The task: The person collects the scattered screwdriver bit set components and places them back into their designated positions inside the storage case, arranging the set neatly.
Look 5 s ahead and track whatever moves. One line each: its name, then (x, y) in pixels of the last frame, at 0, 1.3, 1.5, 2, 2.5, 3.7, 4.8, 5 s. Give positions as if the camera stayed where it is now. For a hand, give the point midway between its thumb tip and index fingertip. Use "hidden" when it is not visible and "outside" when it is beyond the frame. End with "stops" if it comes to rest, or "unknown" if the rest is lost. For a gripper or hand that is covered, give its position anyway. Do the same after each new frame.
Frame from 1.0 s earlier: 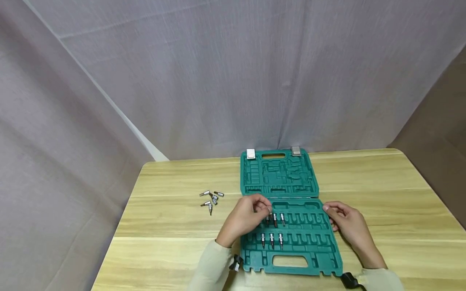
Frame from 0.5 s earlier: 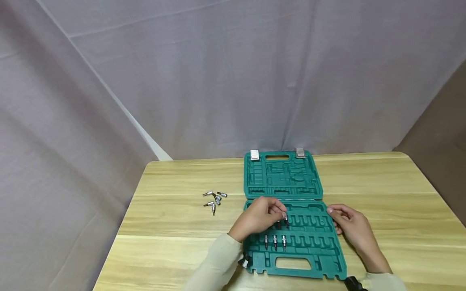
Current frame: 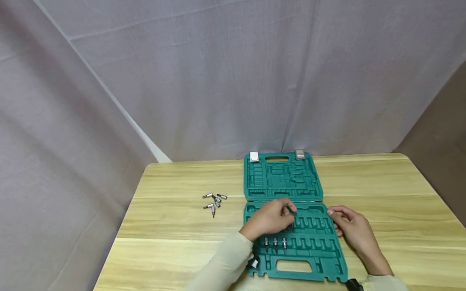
left hand: (301, 215) (301, 219) (300, 219) (300, 219) (301, 218) (240, 191) (234, 196) (234, 196)

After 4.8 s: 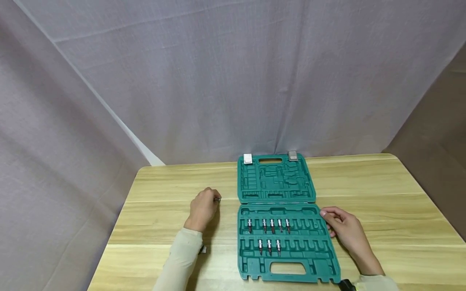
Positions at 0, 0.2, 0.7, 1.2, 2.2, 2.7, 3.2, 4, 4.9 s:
silver screwdriver bit socket: (218, 199) (220, 198) (225, 196) (228, 199) (250, 218) (261, 224) (272, 229) (286, 245) (288, 249)
left hand: (228, 199) (228, 199) (233, 195) (238, 199) (258, 214) (269, 222) (280, 226) (293, 238) (296, 240)

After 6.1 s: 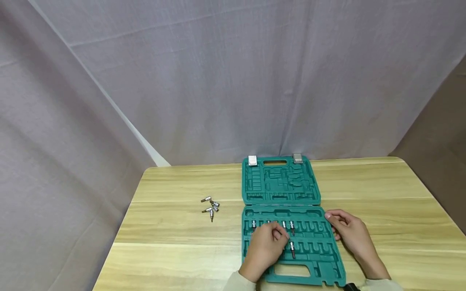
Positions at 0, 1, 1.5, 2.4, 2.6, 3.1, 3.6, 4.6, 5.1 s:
silver screwdriver bit socket: (212, 216) hidden hidden (210, 214) (210, 214) (211, 215) (217, 213) (235, 220) (256, 226)
left hand: (294, 235) (239, 207) (224, 207) (219, 213) (221, 214) (220, 216) (226, 213) (244, 214) (264, 220)

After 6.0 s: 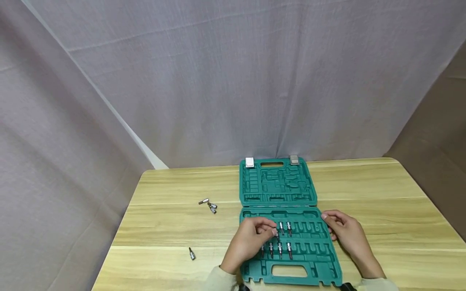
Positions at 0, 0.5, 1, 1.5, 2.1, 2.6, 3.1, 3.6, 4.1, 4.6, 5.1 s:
silver screwdriver bit socket: (277, 234) (286, 230) (294, 229) stops
left hand: (284, 228) (294, 225) (302, 224) (303, 222) (304, 221) (303, 221) (303, 223) (301, 224) (303, 222) (282, 211) (235, 218)

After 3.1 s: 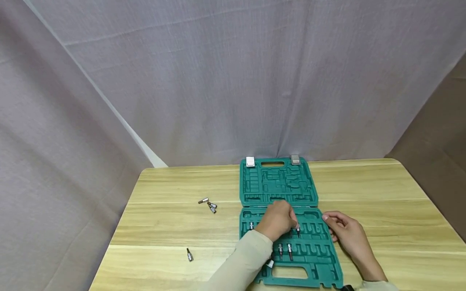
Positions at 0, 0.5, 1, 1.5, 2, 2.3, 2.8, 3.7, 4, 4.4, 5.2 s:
silver screwdriver bit socket: (189, 255) (189, 255) (189, 255) (189, 255) (189, 255) (189, 255) (188, 258) (192, 257) (196, 257) (201, 256) (222, 250)
left hand: (303, 224) (302, 225) (304, 222) (283, 212) (235, 219) (210, 234) (202, 255) (204, 254) (207, 253) (213, 250) (233, 241)

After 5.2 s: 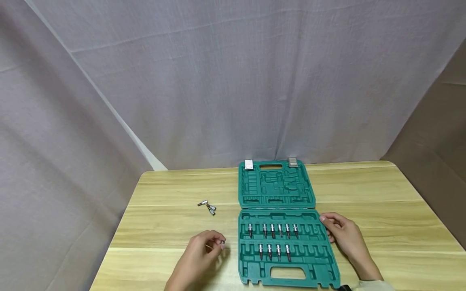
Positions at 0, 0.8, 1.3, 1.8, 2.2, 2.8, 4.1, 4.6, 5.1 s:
silver screwdriver bit socket: (222, 246) (240, 238) (253, 237) (263, 237) (271, 236) (282, 235) (298, 249) stops
left hand: (232, 242) (249, 235) (262, 233) (272, 231) (280, 230) (292, 232) (308, 243) (306, 245) (304, 245)

